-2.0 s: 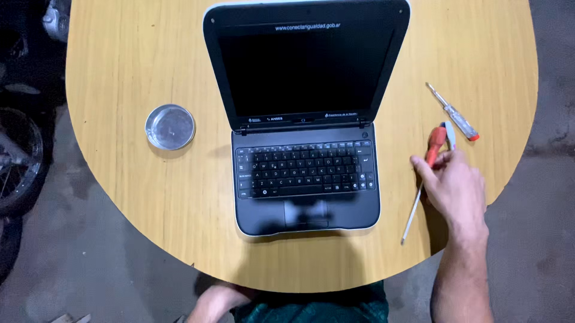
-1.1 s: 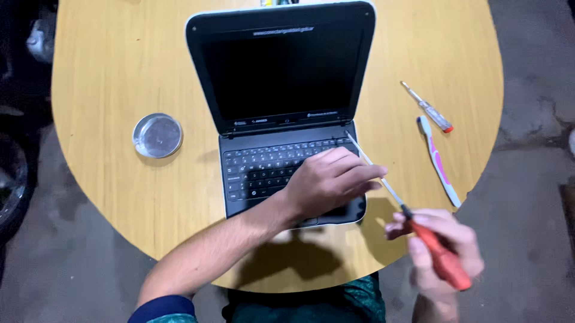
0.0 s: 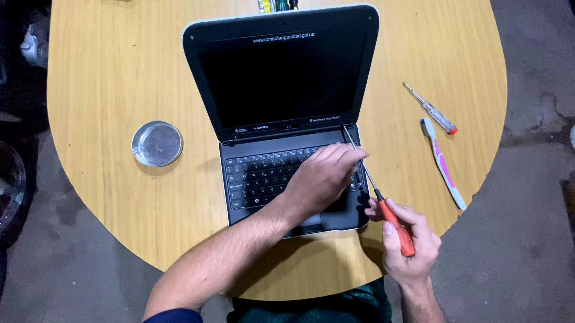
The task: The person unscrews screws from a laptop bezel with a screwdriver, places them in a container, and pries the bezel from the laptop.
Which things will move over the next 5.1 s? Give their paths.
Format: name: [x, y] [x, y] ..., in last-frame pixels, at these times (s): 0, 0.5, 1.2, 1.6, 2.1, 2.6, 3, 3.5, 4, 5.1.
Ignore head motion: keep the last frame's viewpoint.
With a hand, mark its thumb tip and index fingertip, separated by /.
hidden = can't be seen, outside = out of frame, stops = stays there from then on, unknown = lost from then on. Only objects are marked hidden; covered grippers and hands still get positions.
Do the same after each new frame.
red-handled screwdriver: [378, 194] [378, 193] [377, 194] [376, 193] [376, 193] [379, 192] [380, 189] [379, 187] [383, 185] [389, 181]
left hand: [350, 167]/[364, 156] [348, 168]/[363, 157] [348, 168]/[363, 155] [348, 168]/[363, 156] [347, 168]/[362, 155] [346, 168]/[364, 155] [353, 166]/[366, 150] [358, 153]/[361, 157] [373, 159]/[365, 156] [363, 150]/[362, 151]
right hand: [388, 221]/[388, 202] [388, 221]/[388, 202] [384, 221]/[391, 202] [381, 222]/[388, 202] [382, 222]/[388, 203] [388, 220]/[392, 202] [385, 218]/[389, 198] [378, 223]/[382, 186] [363, 165]/[377, 167] [366, 160]/[389, 163]

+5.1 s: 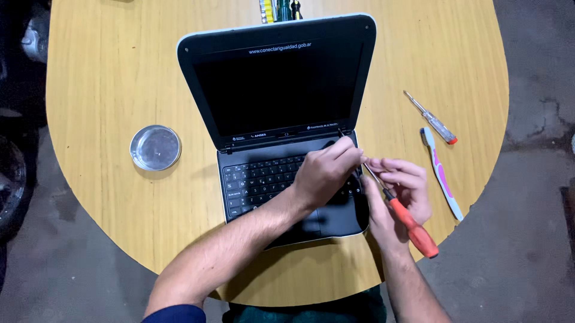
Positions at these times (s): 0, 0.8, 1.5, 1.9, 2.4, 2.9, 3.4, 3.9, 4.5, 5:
red-handled screwdriver: [386, 194] [369, 196] [396, 183] [400, 182] [402, 193] [407, 186] [400, 184] [397, 184] [396, 189] [391, 187]
left hand: [361, 160]/[360, 161] [353, 156]/[350, 159] [312, 147]/[307, 147] [306, 143]/[302, 145] [311, 144]/[311, 144] [327, 149]/[333, 141] [327, 149]/[332, 141] [328, 149]/[332, 140] [328, 151]/[332, 142] [335, 148]/[334, 140]
right hand: [364, 172]/[387, 176] [352, 176]/[366, 177] [362, 155]/[377, 171] [367, 155]/[386, 167] [369, 173]/[381, 177] [394, 170]/[382, 150] [388, 168]/[383, 164] [384, 167]/[379, 165] [382, 172]/[383, 174] [377, 172]/[378, 174]

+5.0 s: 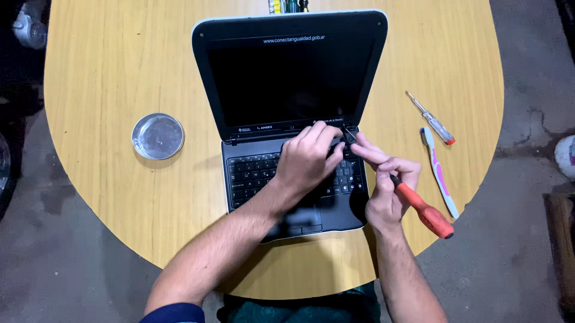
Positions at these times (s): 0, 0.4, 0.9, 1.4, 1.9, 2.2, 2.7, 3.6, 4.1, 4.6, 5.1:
red-handled screwdriver: [396, 181] [397, 183] [389, 184] [397, 180] [397, 182] [418, 184] [423, 179] [387, 155] [384, 148] [395, 159] [273, 202]
small bezel screw: hidden hidden hidden hidden [344, 131] [335, 140] [326, 147] hidden hidden hidden hidden
left hand: [340, 143]/[339, 136] [333, 140]/[337, 133] [353, 140]/[353, 142] [353, 133]/[355, 129] [317, 134]/[323, 125] [328, 147]/[333, 135] [315, 151]/[311, 147] [159, 158]/[153, 149] [161, 161]/[151, 152] [198, 174]/[193, 164] [289, 248]/[267, 218]
right hand: [383, 166]/[384, 168] [385, 168]/[384, 170] [375, 167]/[375, 169] [364, 154]/[385, 163] [368, 162]/[372, 165] [384, 166]/[394, 173] [387, 165]/[399, 170] [362, 157]/[372, 151] [359, 151]/[370, 145] [373, 158]/[376, 153] [265, 194]/[256, 184]

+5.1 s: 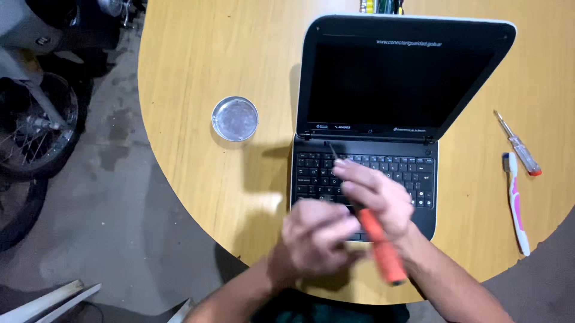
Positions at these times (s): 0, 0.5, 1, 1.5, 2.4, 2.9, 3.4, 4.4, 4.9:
red-handled screwdriver: [360, 209] [328, 213] [324, 215] [322, 212] [324, 210] stops
left hand: [370, 258]/[353, 224] [336, 249]/[346, 247] [329, 256]/[340, 247] [327, 250]/[340, 243] [329, 240]/[342, 230] [349, 207]/[325, 225] [322, 195]/[329, 198] [331, 187]/[340, 190] [322, 193]/[345, 189]
right hand: [353, 200]/[344, 187] [323, 197]/[316, 193] [318, 196]/[312, 193] [320, 195]/[311, 191] [319, 192]/[309, 183] [325, 186]/[320, 175] [318, 184]/[313, 169] [311, 183]/[314, 176] [317, 180]/[313, 168]

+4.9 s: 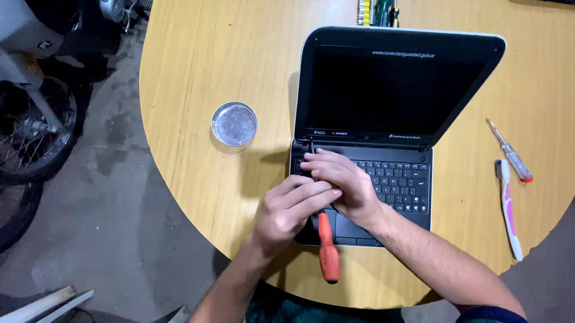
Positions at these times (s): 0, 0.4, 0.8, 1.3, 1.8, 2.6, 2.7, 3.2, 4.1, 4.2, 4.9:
red-handled screwdriver: [322, 210] [331, 210] [333, 207] [342, 205] [371, 205] [389, 189] [390, 187] [384, 180] outside outside outside
left hand: [318, 196]/[340, 192] [331, 194]/[332, 196] [335, 189]/[339, 190] [334, 191]/[340, 189] [307, 163]/[300, 146] [260, 145]/[259, 144] [241, 140]/[241, 140] [233, 139]/[234, 136] outside outside outside
right hand: [313, 184]/[310, 171] [320, 199]/[310, 176] [318, 196]/[315, 173] [321, 191]/[324, 166] [325, 173]/[334, 176] [336, 162]/[342, 175] [336, 159]/[343, 171] [335, 161]/[341, 169] outside/[529, 150] outside/[565, 131] outside/[560, 99]

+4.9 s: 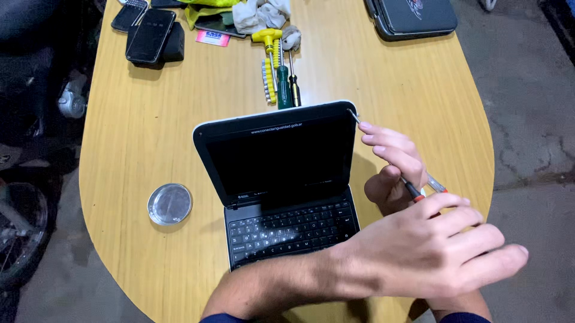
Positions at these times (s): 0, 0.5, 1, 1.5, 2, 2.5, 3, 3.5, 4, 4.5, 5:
red-handled screwdriver: [411, 189] [407, 185] [405, 180] [404, 169] [413, 169] [417, 168] [420, 172] [421, 166] [421, 169] [439, 169] [430, 176]
small bezel screw: [349, 110] [349, 110] [349, 110] [349, 110] [349, 110] [349, 110] [349, 110] [349, 110] [349, 110] [342, 113] [297, 198]
left hand: [499, 237]/[505, 252] [491, 229]/[494, 249] [489, 229]/[495, 243] [456, 201]/[472, 216] [427, 171]/[427, 182] [400, 142]/[405, 165] [405, 157]/[414, 171] [414, 156]/[421, 161] [413, 161]/[415, 176] [477, 296]/[495, 285] [275, 220]/[255, 203]
right hand: [395, 170]/[380, 150] [389, 167]/[374, 146] [386, 158]/[371, 143] [383, 141]/[369, 123] [375, 140]/[388, 131] [389, 140]/[396, 139] [387, 135]/[397, 137] [388, 134]/[388, 128] [405, 141]/[393, 131] [394, 142]/[398, 138] [387, 186]/[386, 171]

